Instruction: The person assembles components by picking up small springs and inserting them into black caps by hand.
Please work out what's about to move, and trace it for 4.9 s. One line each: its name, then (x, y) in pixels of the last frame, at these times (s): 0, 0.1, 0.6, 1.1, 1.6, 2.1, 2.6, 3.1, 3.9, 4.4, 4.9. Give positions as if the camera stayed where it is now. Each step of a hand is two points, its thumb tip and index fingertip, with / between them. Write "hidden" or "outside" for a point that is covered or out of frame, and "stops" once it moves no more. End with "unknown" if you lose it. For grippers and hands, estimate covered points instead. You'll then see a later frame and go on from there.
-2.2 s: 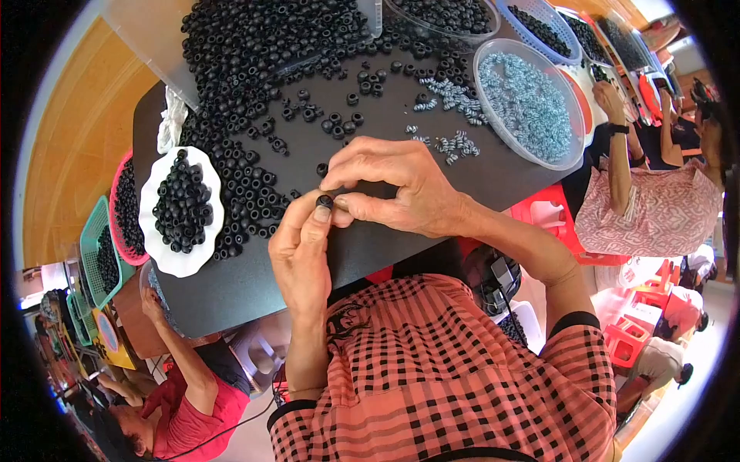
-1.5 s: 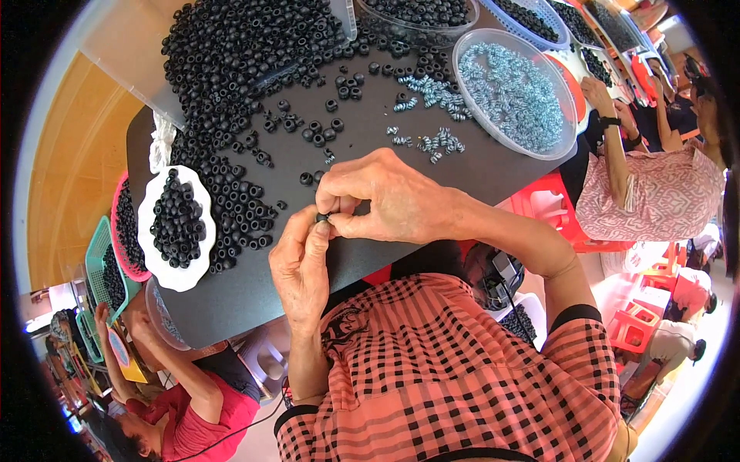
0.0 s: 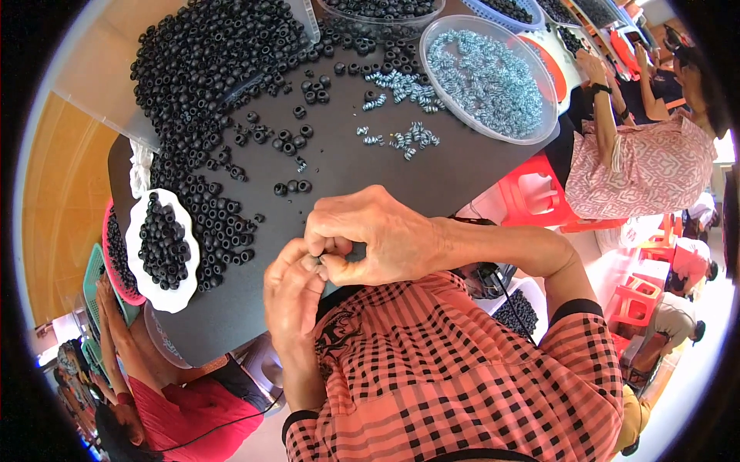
black round cap: (318, 260) (316, 255) (322, 267) (325, 267) (317, 252) (315, 253) (316, 266) (308, 261) (310, 245) stops
left hand: (305, 255)/(316, 240) (299, 257)/(319, 243) (318, 272)/(320, 257) (312, 269)/(327, 255) (326, 263)/(310, 241) (318, 260)/(305, 239) (318, 269)/(305, 248) (312, 266)/(310, 249) (311, 255)/(302, 233) stops
right hand: (330, 255)/(328, 247) (327, 257)/(325, 248) (338, 271)/(340, 260) (340, 274)/(334, 262) (339, 253)/(325, 241) (328, 250)/(322, 241) (330, 268)/(324, 258) (328, 224)/(320, 224) (327, 243)/(319, 232) (329, 249)/(319, 238) (325, 244)/(317, 234)

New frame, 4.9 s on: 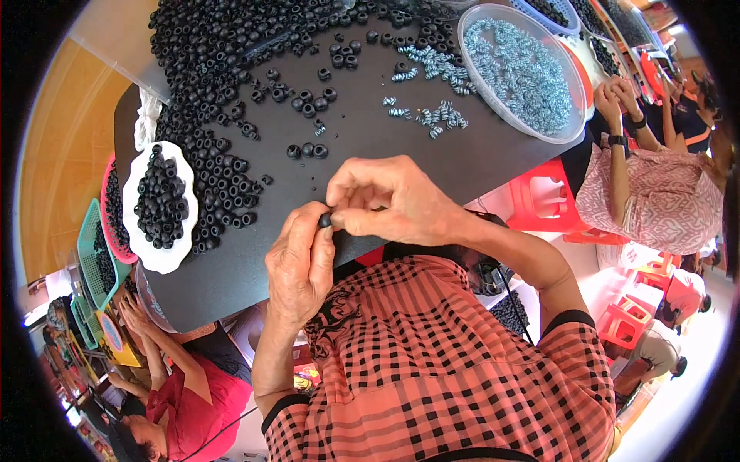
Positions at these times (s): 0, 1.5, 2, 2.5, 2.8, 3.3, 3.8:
black round cap: (325, 219) (313, 210) (320, 216) (310, 207) (311, 205) (307, 198) (309, 197)
left hand: (326, 229)/(324, 207) (312, 220)/(309, 195) (314, 221)/(331, 210) (302, 208)/(324, 201) (305, 208)/(315, 200) (309, 209)/(303, 191) (312, 213)/(304, 187)
right hand: (345, 220)/(338, 208) (332, 214)/(326, 201) (342, 220)/(339, 210) (329, 208)/(321, 197) (324, 212)/(324, 199) (327, 202)/(321, 187) (329, 199)/(324, 187)

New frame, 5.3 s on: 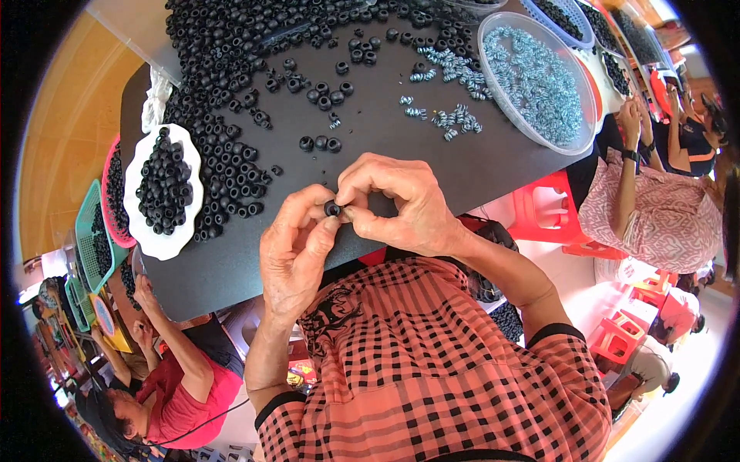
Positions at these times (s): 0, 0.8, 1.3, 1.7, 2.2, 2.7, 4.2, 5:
black round cap: (332, 209) (333, 207) (331, 203) (318, 180) (311, 178) (313, 184) (317, 191) (314, 194)
left hand: (332, 222)/(331, 195) (328, 210)/(334, 193) (324, 207)/(335, 194) (309, 182)/(320, 167) (306, 181)/(315, 172) (310, 190)/(316, 177) (313, 196)/(319, 183) (309, 197)/(316, 184)
right hand: (351, 213)/(348, 200) (348, 213)/(348, 201) (348, 192)/(347, 192) (356, 158)/(344, 138) (366, 144)/(351, 132) (362, 153)/(348, 144) (354, 120)/(346, 115) (331, 198)/(320, 187)

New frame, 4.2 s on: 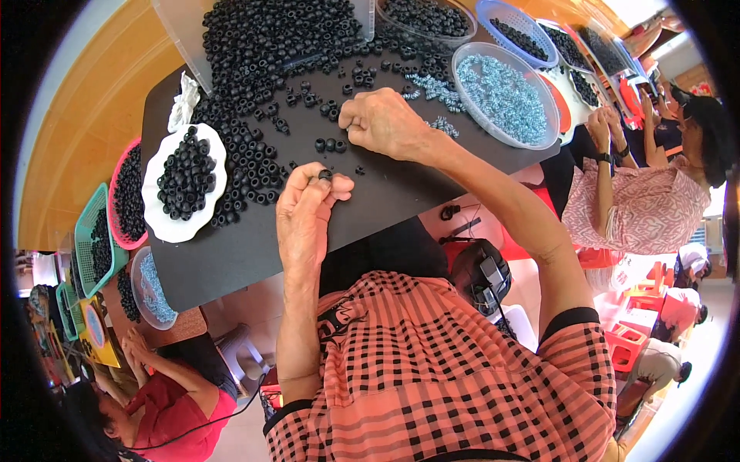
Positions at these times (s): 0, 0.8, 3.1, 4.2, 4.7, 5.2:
black round cap: (325, 176) (323, 178) (331, 181) stops
left hand: (321, 180)/(327, 169) (318, 180)/(324, 170) (325, 185)/(333, 174) (328, 185)/(337, 172) (334, 185)/(345, 173) (330, 185)/(339, 173)
right hand: (354, 126)/(347, 122) (338, 179)/(330, 168) (345, 174)/(333, 170) (346, 183)/(332, 169) stops

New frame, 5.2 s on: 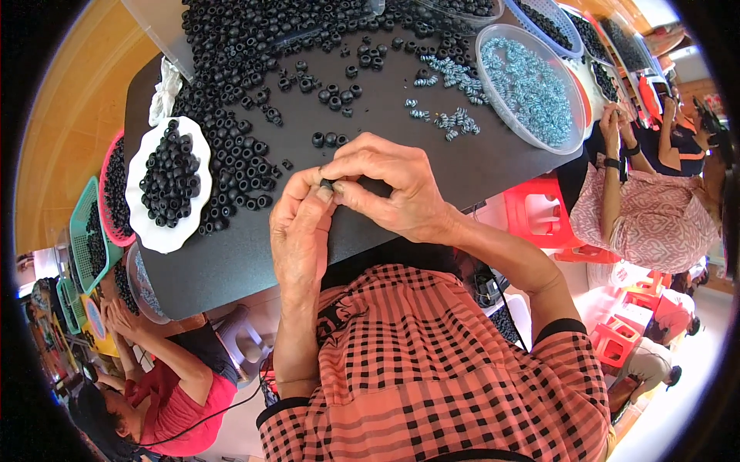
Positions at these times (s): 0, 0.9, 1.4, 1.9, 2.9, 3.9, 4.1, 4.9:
black round cap: (326, 185) (338, 179) (343, 177) hidden hidden hidden hidden hidden
black round cap: hidden hidden hidden hidden (390, 55) (350, 173) (360, 177) (357, 191)
left hand: (320, 187)/(330, 172) (322, 185)/(335, 161) (302, 190)/(318, 174) (321, 195)/(333, 184) (338, 196)/(347, 190) (338, 172)/(358, 157) (346, 176)/(369, 163) (346, 189)/(365, 178)
right hand: (340, 189)/(326, 171) (342, 187)/(328, 168) (342, 188)/(338, 166) (454, 2)/outside (393, 59)/(384, 50) (365, 181)/(349, 160) (366, 188)/(355, 166) (362, 203)/(351, 183)

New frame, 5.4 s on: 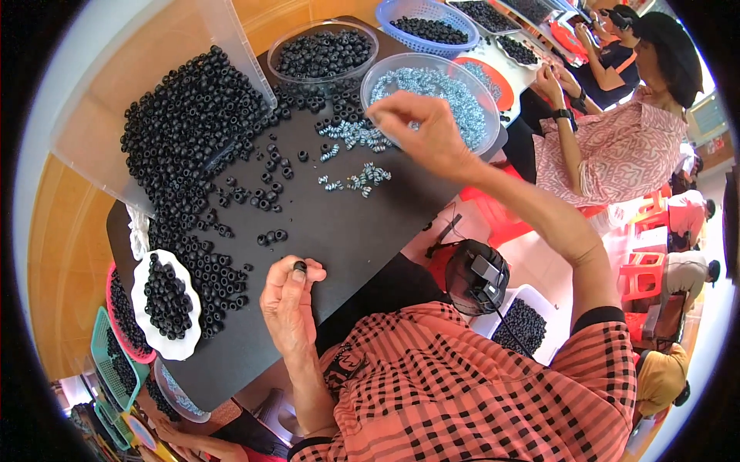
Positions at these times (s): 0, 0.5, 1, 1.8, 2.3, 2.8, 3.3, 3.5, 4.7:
right hand: (379, 122)/(371, 116) (412, 107)/(404, 104) (409, 105)/(402, 105) (423, 89)/(415, 85) (424, 103)/(417, 98) (417, 112)/(419, 110) (417, 103)/(416, 101) (422, 90)/(418, 90) (410, 96)/(410, 96)

